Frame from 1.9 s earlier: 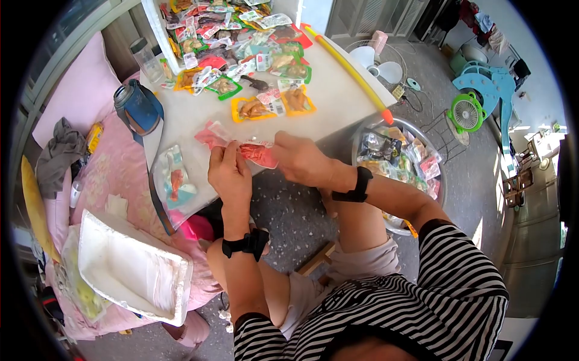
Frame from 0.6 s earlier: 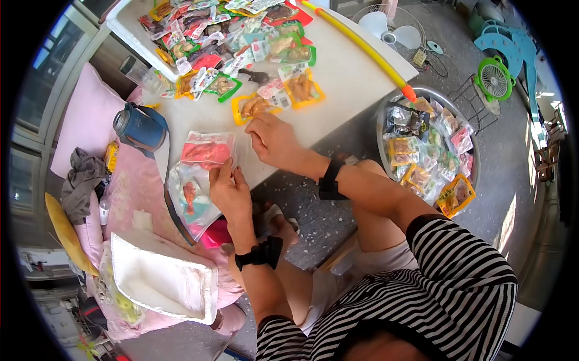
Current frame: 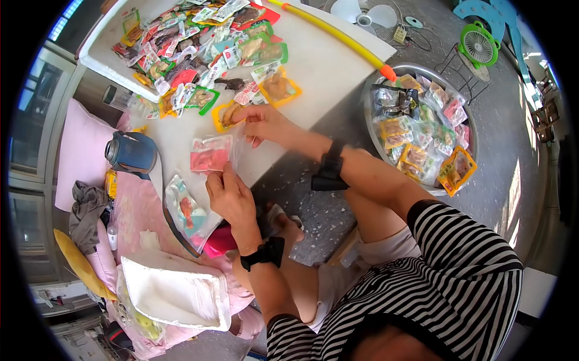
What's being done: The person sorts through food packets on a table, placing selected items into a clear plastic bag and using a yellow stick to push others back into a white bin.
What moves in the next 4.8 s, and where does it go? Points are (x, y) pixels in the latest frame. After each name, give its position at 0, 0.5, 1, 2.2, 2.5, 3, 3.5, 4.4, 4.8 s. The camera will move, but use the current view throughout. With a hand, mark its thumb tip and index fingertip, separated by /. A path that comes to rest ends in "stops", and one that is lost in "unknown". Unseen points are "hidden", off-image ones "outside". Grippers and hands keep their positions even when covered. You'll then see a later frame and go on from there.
yellow stick with orange ends: (338, 34) (338, 34) (338, 34) (338, 34) (338, 34) (338, 34) (332, 35) (180, 22) (216, 62)
clear zip bag with pink packets: (215, 153) (228, 151) (233, 153) (433, 122) (412, 165) stops
pink snack packet: (210, 160) (231, 156) (236, 157) hidden hidden hidden hidden hidden hidden
left hand: (233, 174)/(228, 163) (257, 169)/(252, 172) (248, 166)/(261, 165) (268, 175)/(279, 175) (270, 172)/(278, 172) (261, 164)/(263, 173) (258, 170)/(256, 177) (243, 173)/(239, 179) (248, 176)/(246, 184)
right hand: (239, 127)/(236, 124) (251, 122)/(253, 130) (257, 115)/(261, 128) (455, 123)/(452, 123) (443, 174)/(442, 175) (429, 115)/(427, 115) (365, 73)/(373, 76) (181, 41)/(182, 32) (253, 95)/(241, 72)

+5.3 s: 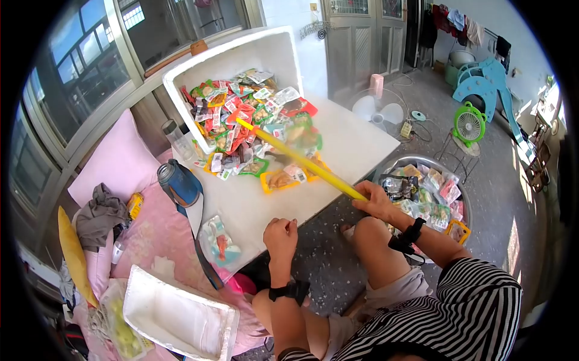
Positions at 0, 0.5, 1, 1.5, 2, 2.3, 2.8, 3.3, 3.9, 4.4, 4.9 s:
yellow stick with orange ends: (300, 159) (256, 114) (242, 125) (296, 169) (224, 118) (242, 136) (302, 168) (295, 120) (270, 118) (311, 167) (305, 94)
yellow snack packet with barcode label: (281, 180) (281, 180) (281, 180) (281, 180) (281, 180) (281, 180) (281, 180) (281, 180) (281, 180) (281, 180) (293, 207)
heap of colorful snack packets: (249, 122) (245, 121) (249, 121) (254, 121) (250, 124) (249, 126) (260, 129) (253, 126) (247, 129) (267, 131) (260, 129)
left hand: (294, 221)/(289, 228) (294, 221)/(289, 227) (290, 221)/(286, 226) (289, 222)/(284, 227) (285, 220)/(281, 225) (285, 220)/(280, 226) (277, 222)/(268, 220) (285, 221)/(273, 216) (285, 221)/(274, 218) (288, 224)/(275, 220) (326, 226)/(315, 196)
right hand: (353, 204)/(355, 194) (285, 144)/(282, 135) (271, 150)/(266, 142) (356, 209)/(348, 194) (244, 131)/(240, 125) (272, 153)/(264, 144) (360, 203)/(351, 187) (343, 159)/(337, 147) (290, 143)/(282, 133) (360, 209)/(352, 193) (328, 120)/(324, 109)

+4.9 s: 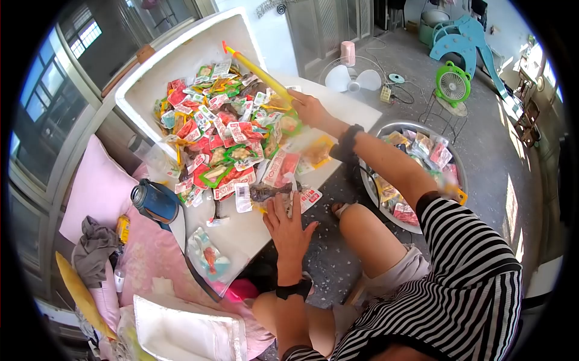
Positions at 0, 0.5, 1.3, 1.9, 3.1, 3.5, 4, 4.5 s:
yellow stick with orange ends: (266, 79) (262, 100) (284, 86) (329, 144) (357, 104) (334, 103) (337, 104) (347, 112)
yellow snack packet with barcode label: (274, 206) (265, 203) (271, 210) (271, 211) (276, 212) (275, 213) (274, 218) (272, 239)
heap of colorful snack packets: (222, 128) (224, 127) (228, 124) (245, 123) (236, 132) stops
left hand: (312, 222)/(294, 194) (288, 212)/(279, 191) (287, 221)/(261, 199) (287, 219)/(254, 202) (286, 219)/(254, 204) (286, 220)/(253, 206) (287, 221)/(252, 207) (201, 330)/(193, 328)
right hand: (296, 103)/(290, 91) (286, 116)/(279, 105) (316, 117)/(310, 100) (382, 190)/(371, 173) (391, 143)/(390, 125) (373, 132)/(367, 114) (379, 127)/(378, 114) (334, 221)/(323, 205)

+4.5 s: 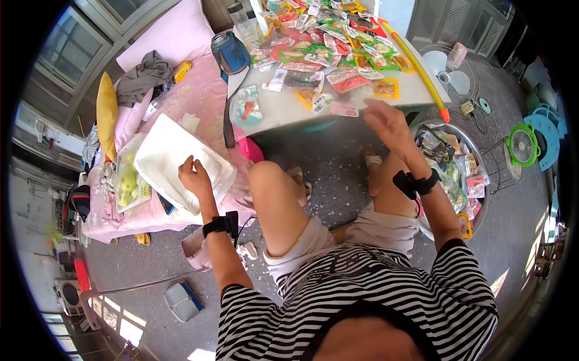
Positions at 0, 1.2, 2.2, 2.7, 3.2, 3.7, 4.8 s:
stack of clear plastic bags: hidden (270, 104) (253, 108) (282, 90) stops
clear zip bag for dark packets: hidden hidden (321, 90) (321, 92) (316, 91) (309, 87) (265, 71)
left hand: (197, 162)/(192, 157) (281, 92)/(280, 96) (280, 105)/(274, 98) (334, 106)/(326, 103) (325, 100)/(323, 99) (314, 93)/(310, 92) (245, 79)/(245, 81)
right hand: (367, 118)/(365, 102) (301, 95)/(302, 103) (336, 75)/(336, 82) (329, 90)/(330, 93) (324, 93)/(325, 97) (322, 93)/(320, 95) (325, 81)/(329, 83)

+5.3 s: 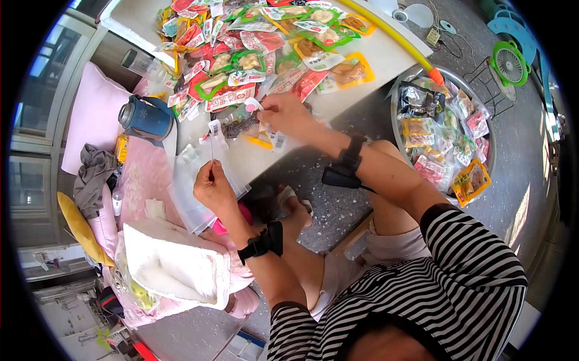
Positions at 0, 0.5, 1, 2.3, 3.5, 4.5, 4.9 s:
clear zip bag for dark packets: (197, 167) (192, 171) (194, 172) (216, 153) (209, 157) (217, 152) (217, 153)
dark meat packet with white label: (237, 127) (244, 126) (250, 151) (212, 151) stops
dark meat packet with red and white label: hidden (286, 128) (286, 128) (286, 128) (258, 148) (320, 112) (323, 98)
left hand: (215, 162)/(213, 161) (220, 159)/(217, 160) (212, 160)/(209, 154) (246, 150)/(244, 143) (246, 161)/(244, 159) stops
right hand: (258, 118)/(262, 116) (284, 112)/(284, 115) (281, 133)/(283, 136) (264, 146)/(260, 143) (302, 154)/(318, 151) (313, 95)/(314, 79) (339, 93)/(346, 67)

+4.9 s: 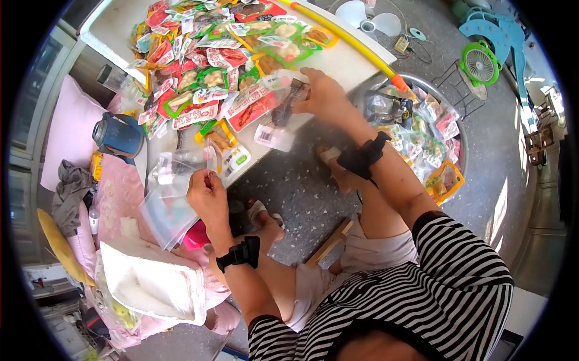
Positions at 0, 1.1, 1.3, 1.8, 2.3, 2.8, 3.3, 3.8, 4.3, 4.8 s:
clear zip bag for dark packets: (183, 170) (171, 177) (176, 179) (170, 185) (173, 180) stops
dark meat packet with red and white label: (283, 112) (202, 161) (186, 176) (175, 190) stops
red snack packet: (251, 107) (251, 107) (251, 107) (251, 107) (242, 109) (246, 137) (252, 132) (241, 135) stops
left hand: (210, 175)/(208, 172) (202, 174)/(198, 166) (202, 174)/(198, 166) (200, 176)/(199, 169) (199, 177)/(198, 172) (199, 176)/(198, 170) (200, 178)/(199, 172) (201, 180)/(200, 175) (200, 177)/(198, 171) (197, 177)/(196, 173)
right hand: (297, 106)/(304, 79) (224, 150)/(220, 151) (213, 172)/(218, 179) (203, 181)/(210, 188) (250, 124)/(249, 122) (267, 124)/(254, 120) (259, 114)/(258, 110) (224, 104)/(230, 112) (245, 109)/(252, 112) (275, 98)/(270, 98)

